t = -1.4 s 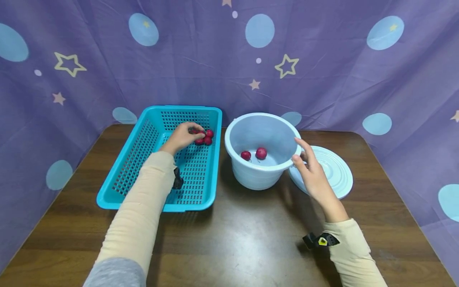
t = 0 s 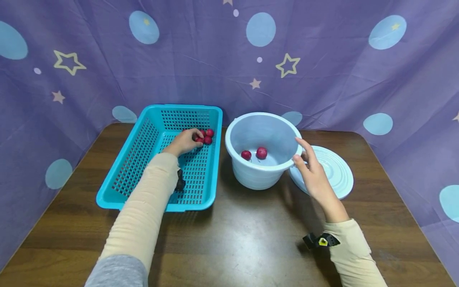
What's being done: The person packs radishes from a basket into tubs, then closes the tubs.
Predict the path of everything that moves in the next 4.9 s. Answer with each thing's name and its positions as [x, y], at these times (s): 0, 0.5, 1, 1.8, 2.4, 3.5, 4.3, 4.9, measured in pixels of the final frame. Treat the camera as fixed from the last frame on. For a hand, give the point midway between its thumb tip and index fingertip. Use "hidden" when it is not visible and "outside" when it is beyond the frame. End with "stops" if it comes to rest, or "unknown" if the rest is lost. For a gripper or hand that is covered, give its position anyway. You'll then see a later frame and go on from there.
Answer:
red radish: [199, 140] [201, 138] [202, 133] [215, 126] [232, 129] hidden hidden hidden
left hand: [197, 141] [199, 139] [200, 135] [214, 128] [230, 131] [242, 142] [222, 128] [207, 125]

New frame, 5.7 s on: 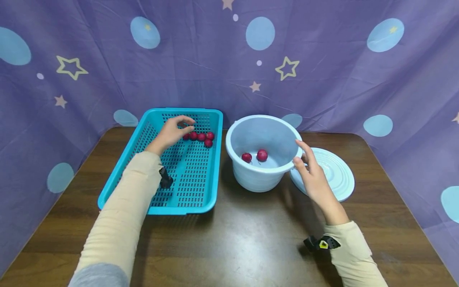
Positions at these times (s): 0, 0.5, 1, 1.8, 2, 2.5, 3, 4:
red radish: [186, 136] [186, 136] [186, 136] [185, 135] [184, 132] [188, 125] [196, 123] [221, 126]
left hand: [189, 125] [184, 129] [182, 134] [182, 135] [181, 132] [186, 126] [193, 124] [218, 127]

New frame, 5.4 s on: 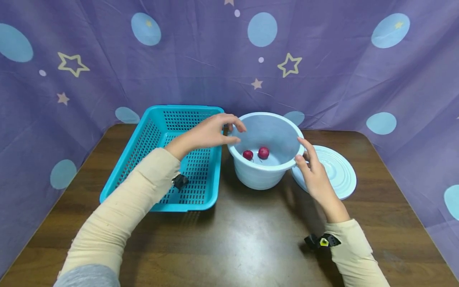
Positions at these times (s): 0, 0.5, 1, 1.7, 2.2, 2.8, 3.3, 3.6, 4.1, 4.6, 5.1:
red radish: [210, 141] [210, 141] [210, 141] [210, 141] [210, 141] [209, 141] [208, 141] [208, 138] [208, 131] [210, 126] [216, 121]
left hand: [237, 136] [225, 127] [211, 126] [208, 133] [206, 139] [207, 143] [207, 143] [208, 139] [206, 131] [209, 125] [215, 120]

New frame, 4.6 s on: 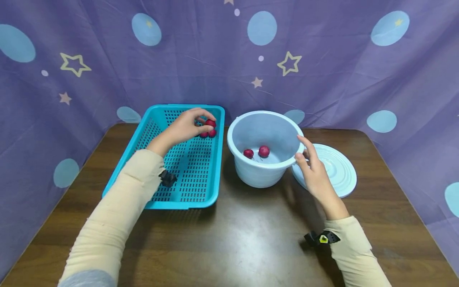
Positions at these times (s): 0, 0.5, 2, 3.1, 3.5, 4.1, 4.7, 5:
red radish: [210, 124] [216, 119] [249, 149] hidden hidden hidden hidden hidden
left hand: [209, 124] [215, 119] [248, 152] [225, 125] [214, 119] [202, 120] [192, 126] [191, 127]

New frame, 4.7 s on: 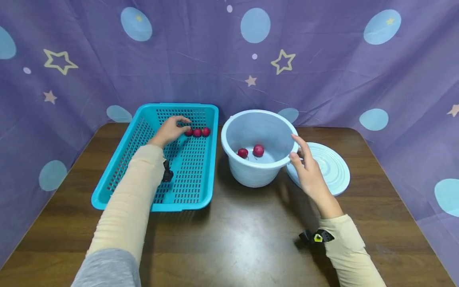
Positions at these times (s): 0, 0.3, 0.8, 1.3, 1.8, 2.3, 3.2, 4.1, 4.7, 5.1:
red radish: [189, 132] [189, 132] [189, 132] [188, 133] [185, 131] [188, 124] [201, 126] [231, 126] [248, 144] [249, 149]
left hand: [185, 125] [184, 126] [186, 131] [184, 133] [182, 132] [185, 126] [198, 128] [227, 129] [245, 147] [245, 149]

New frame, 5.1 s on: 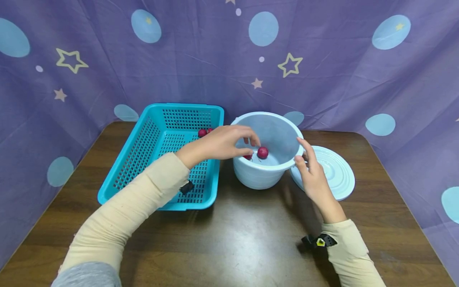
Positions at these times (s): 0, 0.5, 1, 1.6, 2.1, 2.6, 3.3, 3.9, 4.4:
red radish: [254, 150] [255, 156] [256, 162] stops
left hand: [250, 151] [243, 138] [223, 124] [212, 122] [203, 125] [198, 130] [200, 134] [198, 134] [196, 130]

